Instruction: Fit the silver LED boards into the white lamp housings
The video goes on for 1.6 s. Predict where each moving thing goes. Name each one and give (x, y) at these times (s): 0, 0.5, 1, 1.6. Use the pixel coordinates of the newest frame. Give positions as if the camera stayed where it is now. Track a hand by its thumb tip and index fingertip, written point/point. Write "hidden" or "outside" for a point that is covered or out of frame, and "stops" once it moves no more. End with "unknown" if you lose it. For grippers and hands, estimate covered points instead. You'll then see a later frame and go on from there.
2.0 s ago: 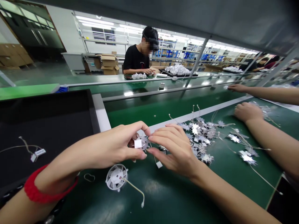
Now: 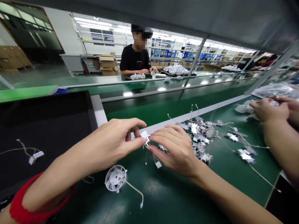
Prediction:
left hand: (146, 136)/(147, 131) (145, 138)/(147, 142) (139, 135)/(145, 149) (154, 143)/(151, 133)
right hand: (148, 141)/(149, 142) (148, 143)/(149, 143) (148, 144)/(149, 144) (154, 142)/(152, 143)

